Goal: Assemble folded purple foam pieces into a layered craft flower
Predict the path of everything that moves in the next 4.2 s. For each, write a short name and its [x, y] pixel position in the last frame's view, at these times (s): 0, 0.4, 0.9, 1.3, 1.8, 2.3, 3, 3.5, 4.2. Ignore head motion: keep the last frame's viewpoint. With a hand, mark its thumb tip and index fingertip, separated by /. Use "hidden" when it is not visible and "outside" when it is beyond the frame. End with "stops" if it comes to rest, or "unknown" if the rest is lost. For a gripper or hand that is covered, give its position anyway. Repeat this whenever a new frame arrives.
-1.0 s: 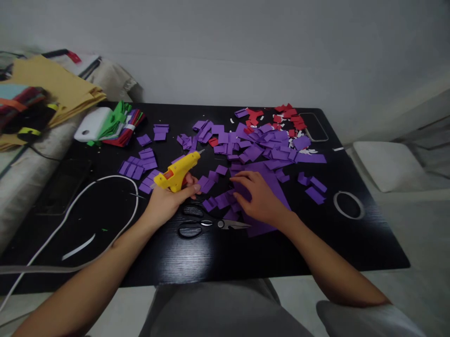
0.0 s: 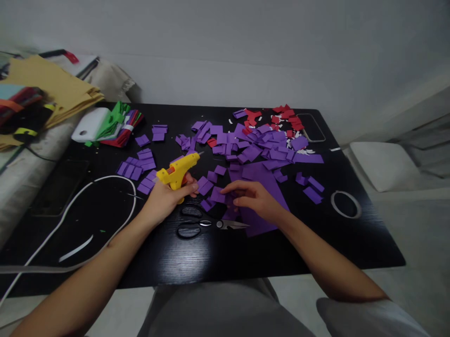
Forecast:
yellow hot glue gun: [179, 169] [171, 163] [176, 167] [193, 186] [196, 189] [194, 189] [200, 194] [198, 192] [192, 188]
small folded purple foam piece: [218, 195] [226, 188] [226, 190] [226, 188] [225, 189] [227, 185] [226, 183] stops
small folded purple foam piece: [205, 185] [192, 179] stops
left hand: [202, 185]/[191, 182] [191, 178]/[182, 175] [187, 174]/[179, 177] [200, 193]/[193, 197] [203, 193]/[203, 190] [202, 195]/[191, 200] [208, 200]/[192, 206] [207, 198]/[192, 204] [200, 193]/[190, 196]
right hand: [232, 202]/[221, 193] [231, 188]/[232, 188] [228, 193]/[232, 189] [230, 187]/[230, 186] [229, 191]/[229, 185] [232, 187]/[232, 182] [232, 185]/[231, 182] stops

